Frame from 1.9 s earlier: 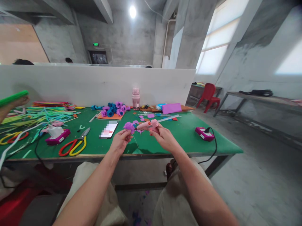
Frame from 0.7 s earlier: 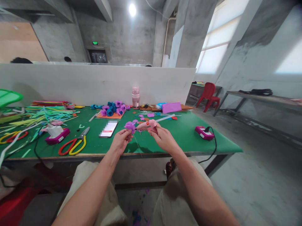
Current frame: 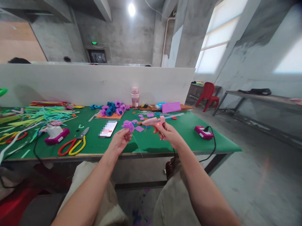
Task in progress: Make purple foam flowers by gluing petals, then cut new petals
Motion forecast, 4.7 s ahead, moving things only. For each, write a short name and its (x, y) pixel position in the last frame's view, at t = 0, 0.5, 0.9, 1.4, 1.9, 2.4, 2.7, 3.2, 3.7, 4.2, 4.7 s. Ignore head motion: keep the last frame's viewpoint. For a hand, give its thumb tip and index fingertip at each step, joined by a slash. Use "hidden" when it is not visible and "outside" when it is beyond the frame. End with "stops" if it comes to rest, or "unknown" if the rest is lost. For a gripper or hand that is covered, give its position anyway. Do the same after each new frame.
purple foam flower on a wire stem: (128, 126) (130, 126) (131, 126) (132, 126) (132, 126) (133, 124) (132, 124) (136, 125) stops
pink hot glue gun: (155, 122) (171, 123) (177, 127) (179, 130) stops
left hand: (130, 129)/(130, 130) (130, 129)/(130, 129) (131, 129)/(131, 130) (134, 130)/(131, 130) (134, 129)/(133, 131) (139, 134)/(138, 133) (138, 133)/(137, 133) (142, 135)/(141, 134) stops
right hand: (156, 125)/(155, 128) (169, 129)/(169, 128) (176, 130)/(178, 131) (138, 139)/(137, 139) (137, 139)/(137, 142) (138, 138)/(138, 141) (139, 136)/(139, 139) (140, 134)/(139, 133) (142, 134)/(139, 130) stops

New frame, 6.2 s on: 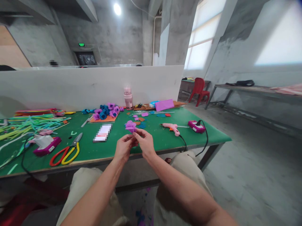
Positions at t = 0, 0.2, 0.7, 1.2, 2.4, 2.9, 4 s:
purple foam flower on a wire stem: (131, 126) (131, 126) (130, 127) (129, 127) (131, 127) (132, 128) (136, 131)
right hand: (133, 132)/(134, 130) (134, 132)/(134, 130) (134, 133)/(133, 132) (133, 136)/(131, 130) (136, 130)/(135, 134) (139, 128)/(134, 135) (141, 134)/(140, 133)

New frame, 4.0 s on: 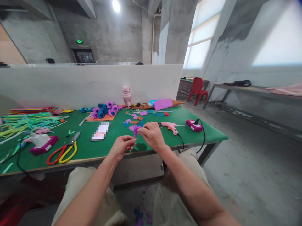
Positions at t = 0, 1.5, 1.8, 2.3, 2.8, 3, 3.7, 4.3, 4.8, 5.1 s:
purple foam flower on a wire stem: (134, 130) (135, 128) (131, 126) (131, 127) (130, 126) (133, 126) (134, 133) stops
left hand: (138, 140)/(136, 140) (138, 140)/(137, 140) (136, 136)/(134, 136) (137, 137)/(135, 137) (133, 136)/(134, 136) (135, 137)/(136, 137) (131, 133)/(130, 136) stops
right hand: (139, 132)/(138, 131) (137, 128)/(140, 131) (136, 130)/(134, 134) (134, 131)/(135, 132) (131, 135)/(132, 132) (133, 133)/(134, 134) (141, 134)/(137, 132) stops

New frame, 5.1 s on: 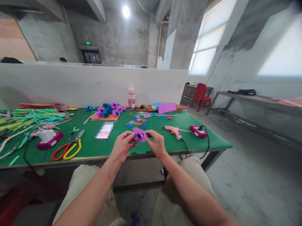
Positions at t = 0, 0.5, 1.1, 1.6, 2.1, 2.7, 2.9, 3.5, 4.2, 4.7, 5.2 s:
purple foam flower on a wire stem: (140, 135) (140, 134) (139, 134) (140, 133) (139, 134) (141, 132) (141, 132) (140, 134) (141, 132) (142, 134) (146, 130)
left hand: (136, 133)/(135, 135) (138, 136)/(136, 135) (137, 134)/(137, 135) (138, 135)/(138, 137) (140, 137)/(139, 138) (140, 136)/(140, 140) (138, 135)/(138, 137) (137, 133)/(137, 136) (136, 133)/(136, 135) (141, 136)/(140, 138) (143, 141)/(141, 135)

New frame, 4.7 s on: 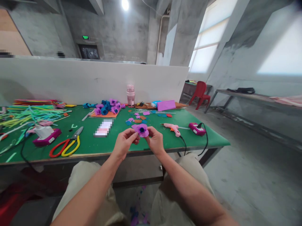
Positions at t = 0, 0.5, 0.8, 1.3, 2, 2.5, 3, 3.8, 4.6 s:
purple foam flower on a wire stem: (141, 131) (145, 127) (141, 127) (135, 123) (143, 128) stops
left hand: (140, 133)/(139, 135) (142, 138)/(141, 132) (140, 138)/(143, 137) (142, 137)/(143, 139) (145, 144)/(147, 147) (146, 148)/(148, 151) (145, 148)/(147, 150) (145, 146)/(146, 148) (146, 145)/(148, 148)
right hand: (142, 134)/(143, 133) (142, 131)/(143, 129) (136, 132)/(139, 130) (141, 131)/(141, 130) (152, 125)/(151, 126) (148, 130)/(148, 131) (156, 123)/(155, 124) (152, 127)/(151, 127) (150, 129)/(148, 131)

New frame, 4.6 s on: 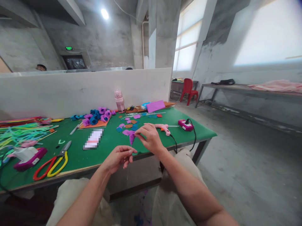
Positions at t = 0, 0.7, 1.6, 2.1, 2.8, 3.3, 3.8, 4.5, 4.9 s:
purple foam flower on a wire stem: (130, 136) (131, 136) (120, 131) (116, 136) (128, 147) (131, 148) (119, 131) (125, 129) (122, 133)
left hand: (135, 151)/(137, 153) (136, 151)/(138, 152) (130, 144)/(133, 143) (124, 141)/(127, 139) (124, 143)/(128, 138) (126, 145)/(131, 141) (120, 139)/(122, 138) (125, 141)/(127, 139) (124, 139)/(123, 137)
right hand: (136, 134)/(135, 136) (136, 135)/(136, 137) (140, 128)/(142, 132) (131, 135)/(132, 138) (132, 138)/(128, 143) (129, 141)/(126, 146) (129, 139)/(127, 132) (126, 138)/(127, 141) (124, 144)/(124, 147)

